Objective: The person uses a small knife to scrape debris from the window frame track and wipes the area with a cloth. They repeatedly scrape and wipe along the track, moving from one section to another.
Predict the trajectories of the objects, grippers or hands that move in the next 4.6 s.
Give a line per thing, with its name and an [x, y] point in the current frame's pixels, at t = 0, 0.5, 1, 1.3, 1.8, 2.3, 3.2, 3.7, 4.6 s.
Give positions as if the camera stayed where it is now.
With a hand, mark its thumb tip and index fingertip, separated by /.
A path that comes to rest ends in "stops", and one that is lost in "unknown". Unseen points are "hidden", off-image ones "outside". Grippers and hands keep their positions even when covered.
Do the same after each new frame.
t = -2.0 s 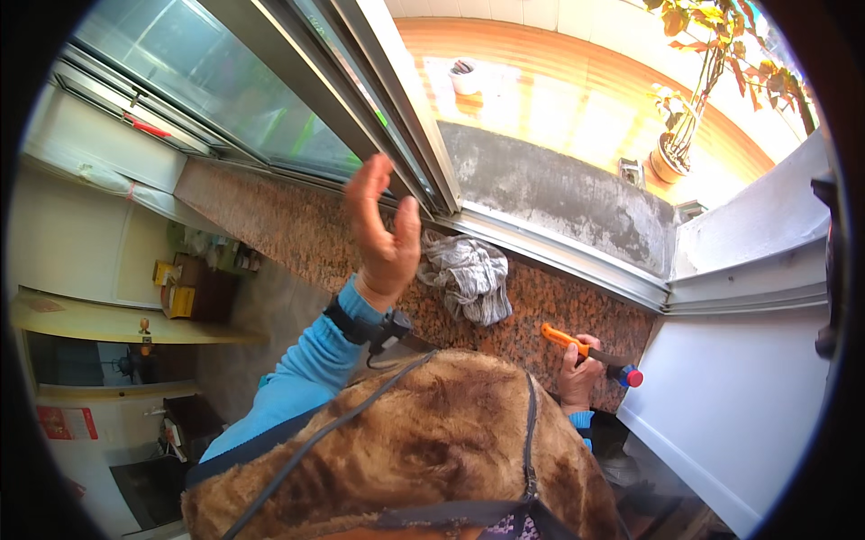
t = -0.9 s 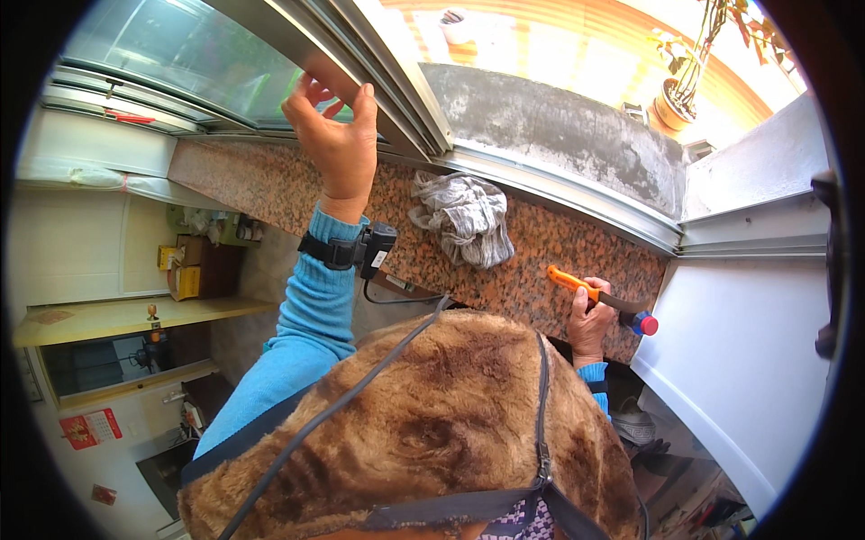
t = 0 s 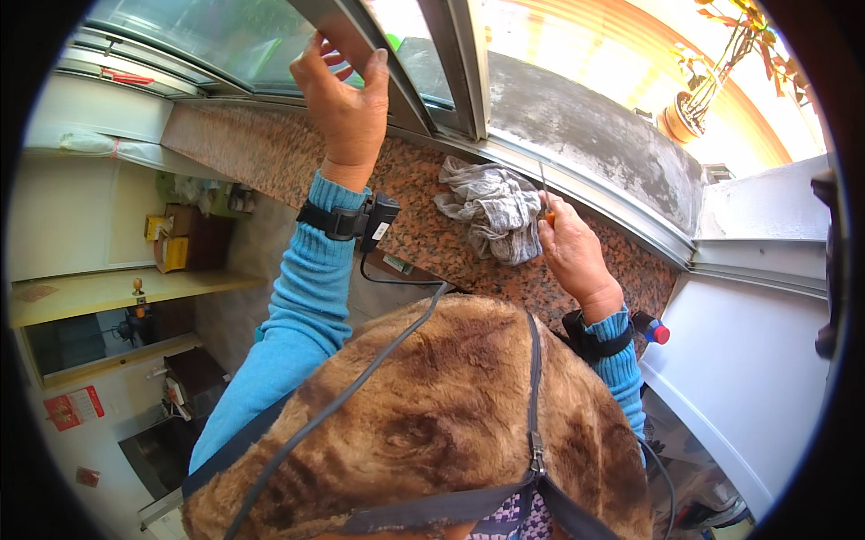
small curved knife with orange handle: [547, 207] [503, 182] [505, 169] [497, 167] [509, 170] [504, 168] [496, 171] [506, 175] [498, 175]
sliding glass window panel with metal frame: [236, 40] [272, 42] stops
left hand: [386, 56]/[329, 29] [484, 232]/[493, 211] [455, 246]/[470, 224] stops
right hand: [541, 221]/[544, 196] [508, 191]/[516, 185] [512, 185]/[515, 172] [506, 179]/[506, 167] [514, 175]/[520, 173] [514, 176]/[517, 169] [503, 181]/[508, 170] [508, 181]/[513, 173] [505, 187]/[509, 181]

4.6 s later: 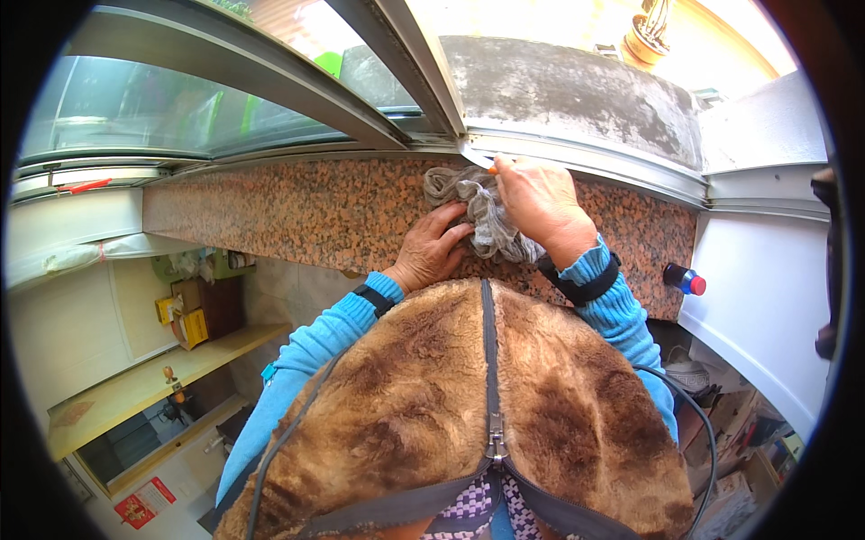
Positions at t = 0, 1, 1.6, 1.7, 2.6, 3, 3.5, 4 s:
small curved knife with orange handle: [489, 167] [492, 159] [496, 156] [494, 152] [505, 160] [504, 160] [514, 158] [502, 162]
right hand: [501, 178]/[503, 170] [496, 164]/[500, 163] [504, 156]/[510, 154] [502, 154]/[507, 151] [516, 172]/[506, 165] [512, 174]/[505, 167] [524, 175]/[518, 163] [513, 178]/[508, 165]

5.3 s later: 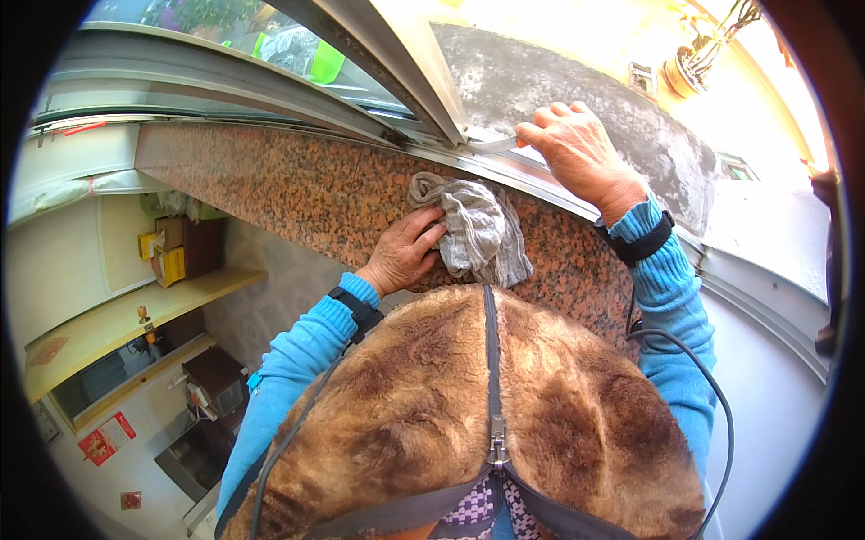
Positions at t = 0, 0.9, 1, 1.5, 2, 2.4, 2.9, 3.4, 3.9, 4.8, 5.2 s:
small curved knife with orange handle: [514, 142] [534, 154] [525, 156] [577, 187] [558, 262] [562, 269] [552, 264] [556, 263] [545, 256] [581, 257] [572, 286]
grey cloth: [477, 228] [477, 228] [477, 228] [477, 228] [477, 228] [477, 228] [477, 228] [477, 228] [467, 232] [526, 217] [628, 201]
left hand: [431, 250]/[444, 226] [430, 251]/[444, 225] [431, 250]/[443, 227] [436, 251]/[449, 224] [444, 260]/[456, 227] [439, 256]/[449, 237] [439, 259]/[449, 234] [440, 263]/[450, 229] [447, 263]/[449, 224] [511, 175]/[534, 148] [636, 182]/[656, 172]
right hand: [536, 143]/[528, 140] [560, 160]/[551, 155] [552, 161]/[543, 156] [589, 197]/[587, 178] [560, 275]/[562, 253] [557, 281]/[564, 267] [552, 273]/[556, 260] [555, 275]/[558, 262] [550, 270]/[551, 254] [577, 272]/[580, 259] [577, 301]/[587, 290]

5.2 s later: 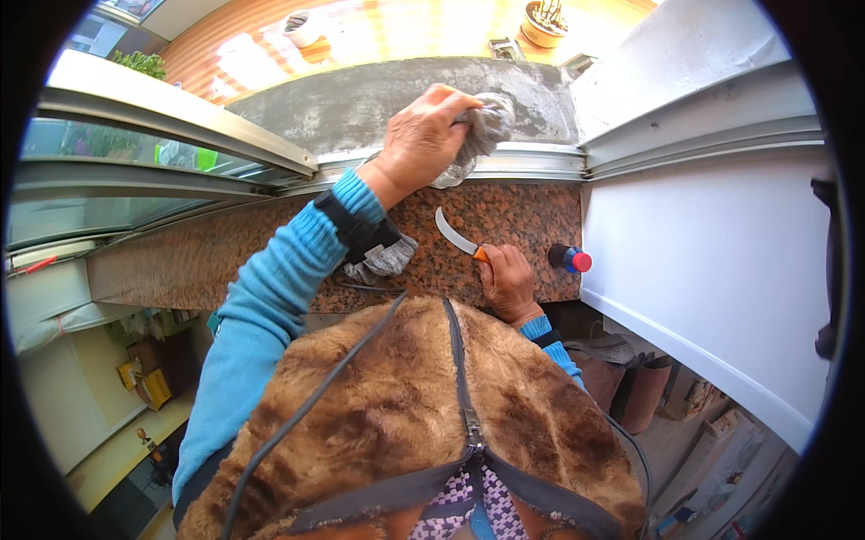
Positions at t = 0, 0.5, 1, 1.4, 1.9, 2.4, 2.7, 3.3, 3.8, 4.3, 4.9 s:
small curved knife with orange handle: [472, 250] [475, 249] [475, 242] [483, 238] [475, 238] [474, 236] [474, 238] [474, 239] [479, 238] [486, 239] [489, 242]
grey cloth: [466, 146] [393, 257] [382, 231] [371, 233] [373, 229] [367, 228] [369, 225] [372, 229] [354, 232] [348, 236] [348, 239]
left hand: [461, 126]/[475, 107] [494, 185]/[516, 176] [408, 182]/[420, 173] [354, 185]/[352, 176] [344, 191]/[338, 182] [334, 199]/[336, 187] [337, 199]/[337, 187] [336, 196]/[332, 188] [308, 214]/[303, 192] [304, 218]/[299, 191] [289, 239]/[287, 219]

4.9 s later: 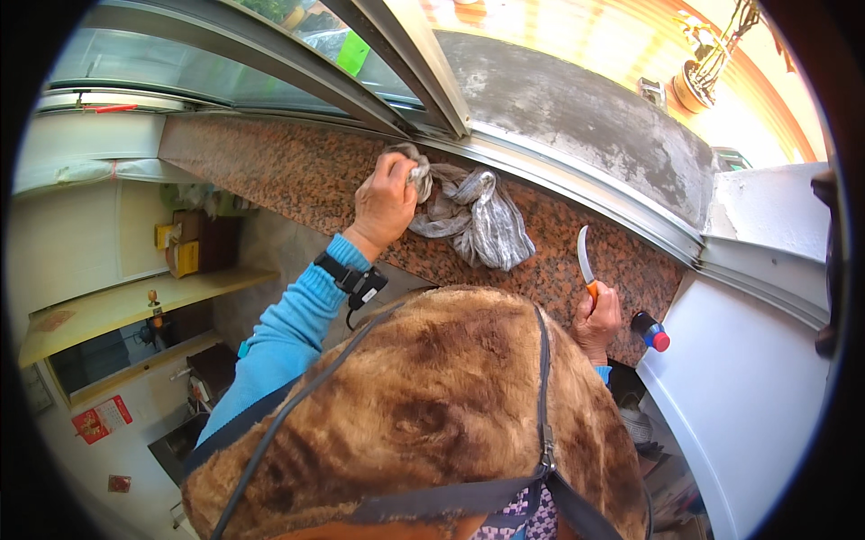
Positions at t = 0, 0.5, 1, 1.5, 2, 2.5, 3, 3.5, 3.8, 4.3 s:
grey cloth: [473, 216] [471, 213] [475, 211] [468, 215] [469, 220] [461, 211] [439, 186] [383, 209] stops
sliding glass window panel with metal frame: [210, 67] [210, 67] [210, 67] [210, 67] [210, 67] [210, 67] [210, 67] [210, 67] [173, 78] [478, 69]
left hand: [407, 185]/[414, 166] [410, 202]/[409, 182] [436, 188]/[445, 168] [372, 188]/[379, 179] [449, 195]/[462, 178] [380, 187]/[376, 168] [447, 205]/[462, 190] [310, 101]/[291, 83] [320, 81]/[314, 65] [254, 93]/[204, 91]

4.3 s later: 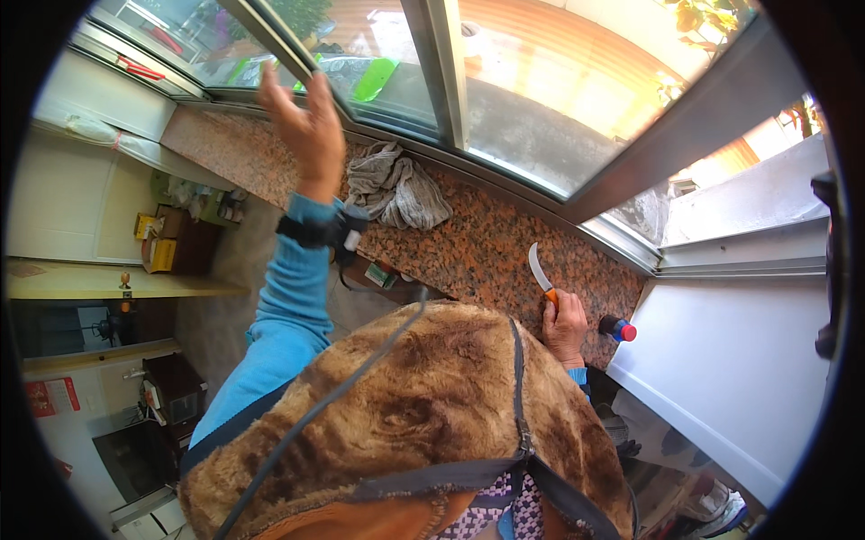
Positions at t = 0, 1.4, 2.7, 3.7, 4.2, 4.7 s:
small curved knife with orange handle: [546, 286] [544, 267] [497, 250] [457, 241] [457, 229] [453, 234]
grey cloth: [397, 188] [390, 181] [333, 163] [337, 171] [328, 160] [347, 143]
sliding glass window panel with metal frame: [493, 88] [563, 122] stops
left hand: [322, 73]/[273, 62] [425, 206]/[424, 188] [344, 184]/[347, 168] [329, 200]/[339, 181] [322, 172]/[330, 159] [360, 121]/[368, 115]
right hand: [551, 304]/[555, 293] [541, 281]/[547, 272] [498, 266]/[501, 258] [458, 256]/[465, 243] [446, 241]/[458, 238] [443, 245]/[454, 241]

